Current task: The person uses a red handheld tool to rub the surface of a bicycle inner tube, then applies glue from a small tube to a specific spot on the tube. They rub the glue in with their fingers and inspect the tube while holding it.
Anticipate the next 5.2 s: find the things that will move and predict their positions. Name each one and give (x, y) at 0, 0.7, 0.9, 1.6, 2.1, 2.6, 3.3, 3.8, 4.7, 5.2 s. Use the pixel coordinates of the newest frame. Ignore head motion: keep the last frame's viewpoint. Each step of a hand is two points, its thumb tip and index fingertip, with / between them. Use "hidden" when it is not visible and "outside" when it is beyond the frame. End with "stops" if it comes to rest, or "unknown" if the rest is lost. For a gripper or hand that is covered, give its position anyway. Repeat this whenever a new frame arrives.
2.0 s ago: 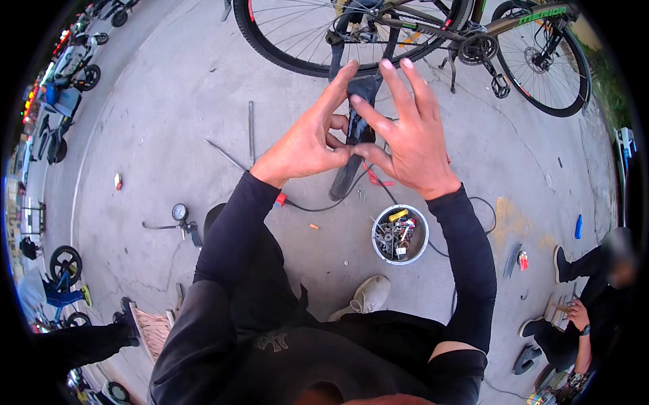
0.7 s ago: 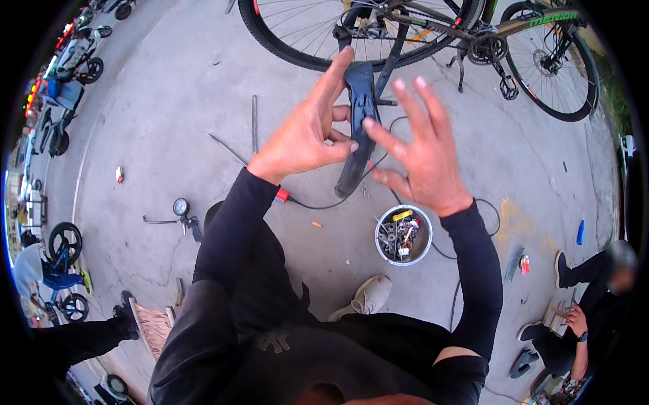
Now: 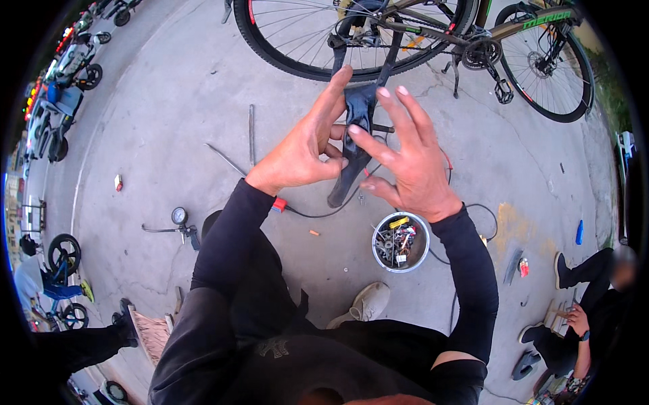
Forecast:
black bicycle inner tube: (358, 124) (350, 121) (348, 119) (362, 122) (361, 131) (359, 129) (344, 131) (358, 148) (323, 153) (316, 149)
left hand: (337, 159)/(345, 69) (339, 154)/(334, 58) (336, 151)/(331, 59) (342, 154)/(343, 65) (346, 158)/(349, 68) (343, 151)/(342, 61) (293, 80)/(274, 41) (338, 80)/(334, 57) (328, 95)/(330, 79) (313, 92)/(317, 76)
right hand: (362, 177)/(356, 133) (369, 160)/(369, 104) (361, 177)/(361, 119) (359, 163)/(359, 120) (358, 182)/(361, 150) (367, 153)/(369, 110) (380, 182)/(375, 190) (368, 208)/(368, 205) (529, 165)/(519, 142) (470, 145)/(458, 137)

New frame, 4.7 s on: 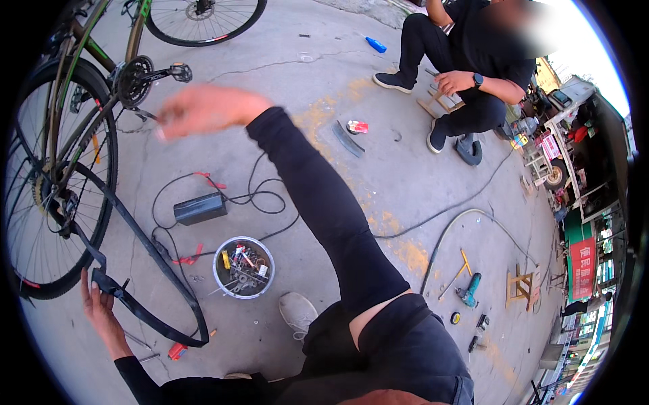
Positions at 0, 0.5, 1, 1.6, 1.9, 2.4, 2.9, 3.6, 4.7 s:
black bicycle inner tube: (137, 307) (131, 311) (130, 315) (131, 316) (133, 317) (126, 328) (125, 322) stops
left hand: (92, 282)/(85, 267) (88, 294)/(81, 278) (87, 295)/(78, 279) (87, 295)/(77, 279) (89, 297)/(80, 281) (86, 313)/(76, 297) (86, 306)/(76, 290) (90, 299)/(81, 282) (88, 296)/(81, 281)
right hand: (170, 138)/(166, 125) (146, 192)/(149, 188) outside/(149, 23) (142, 215)/(145, 190) (177, 201)/(183, 190) (207, 180)/(208, 176) (209, 181)/(211, 179) outside (212, 230)/(219, 219)

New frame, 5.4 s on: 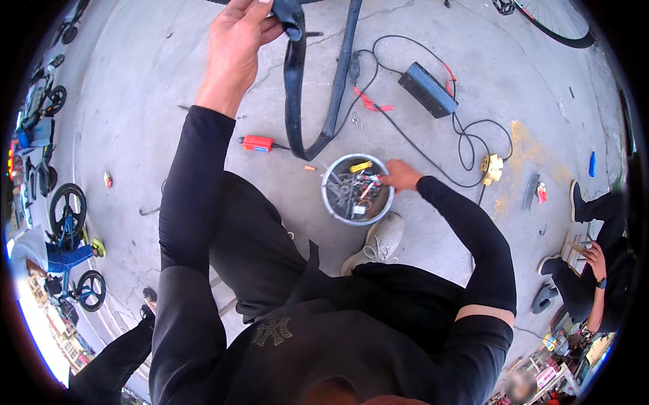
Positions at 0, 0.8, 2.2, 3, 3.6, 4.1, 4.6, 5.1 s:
black bicycle inner tube: (294, 71) (326, 32) (317, 70) (339, 63) (313, 70) (346, 80) (355, 59) (334, 48)
round bowl of small parts: (357, 188) (299, 102) stops
left hand: outside outside (275, 3)/(300, 0) (311, 16)/(331, 36) (296, 16)/(298, 41) (331, 10)/(333, 28) outside/(344, 15) outside/(313, 7)
right hand: (380, 180)/(382, 179) (307, 122)/(309, 121) (334, 80)/(337, 99) (357, 88)/(348, 104) (321, 94)/(323, 108) (356, 114)/(368, 123) (364, 85)/(361, 97) (348, 87)/(359, 109)

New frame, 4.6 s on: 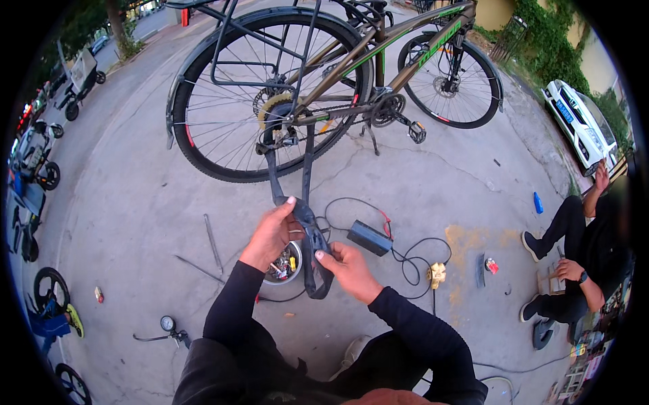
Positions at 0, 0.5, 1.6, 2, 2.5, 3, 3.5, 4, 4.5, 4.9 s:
black bicycle inner tube: (312, 235) (292, 233) (292, 231) (306, 247) (275, 261) stops
left hand: (292, 196)/(304, 210) (276, 193)/(286, 207) (263, 190)/(276, 201) (287, 225)/(288, 227) (271, 229)/(268, 235) (270, 228)/(266, 233) (262, 219)/(255, 221) (241, 259)/(238, 258) (255, 256)/(253, 255) (257, 256)/(256, 254)
right hand: (319, 253)/(319, 260) (311, 257)/(318, 268) (332, 253)/(339, 263) (334, 267)/(337, 270) (287, 284)/(291, 289) (287, 283)/(293, 287) (339, 284)/(345, 283) (366, 233)/(371, 230) (297, 238)/(310, 238) (288, 232)/(293, 232)

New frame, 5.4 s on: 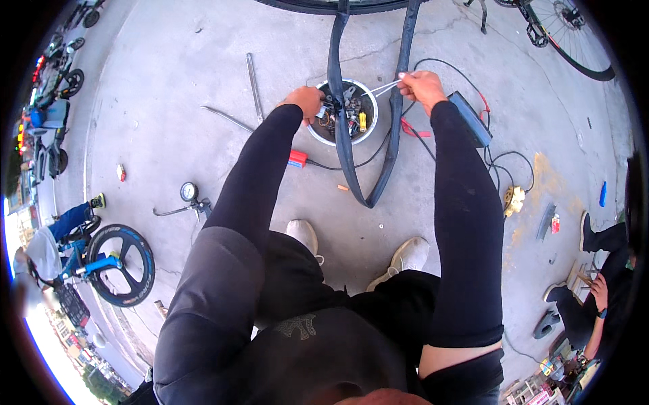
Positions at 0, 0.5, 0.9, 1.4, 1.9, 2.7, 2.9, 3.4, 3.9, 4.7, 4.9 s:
bunch of white zip ties: (383, 88) (409, 96) (409, 92) (431, 107) (428, 89) (463, 5) hidden hidden hidden hidden hidden
left hand: (316, 105)/(320, 102) (314, 99)/(311, 103) (312, 101)/(313, 105) (314, 98)/(310, 100) (293, 103)/(294, 103) (423, 16)/outside outside outside outside unknown
right hand: (399, 73)/(400, 79) (426, 88)/(424, 94) (429, 82)/(425, 87) (450, 98)/(446, 103) (446, 75)/(443, 79) (433, 6)/(432, 26) outside outside unknown

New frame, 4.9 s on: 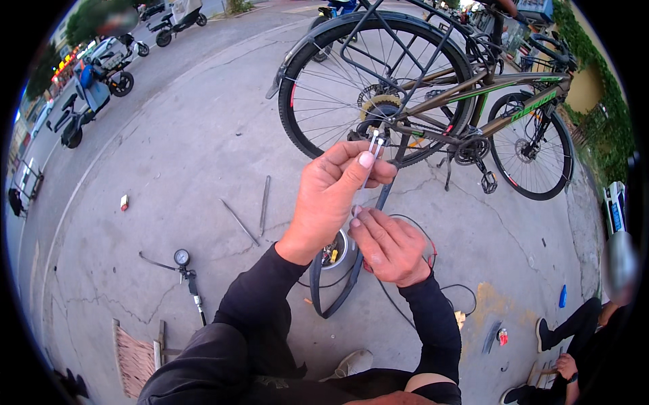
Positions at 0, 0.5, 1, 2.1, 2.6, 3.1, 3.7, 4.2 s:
bunch of white zip ties: (367, 174) (398, 176) (411, 187) (414, 190) (399, 211) (395, 204) (397, 208) (397, 209)
left hand: (366, 151)/(375, 148) (394, 174)/(398, 160) (404, 193)/(414, 160) (408, 196)/(409, 186) (400, 195)/(409, 203) (386, 199)/(395, 210) (399, 191)/(407, 203) (402, 186)/(404, 194)
right hand: (360, 232)/(358, 218) (408, 179)/(397, 174) (417, 184)/(411, 181) (416, 183)/(420, 179) (421, 182)/(404, 174) (412, 189)/(393, 187) (411, 184)/(406, 182) (412, 177)/(407, 177)

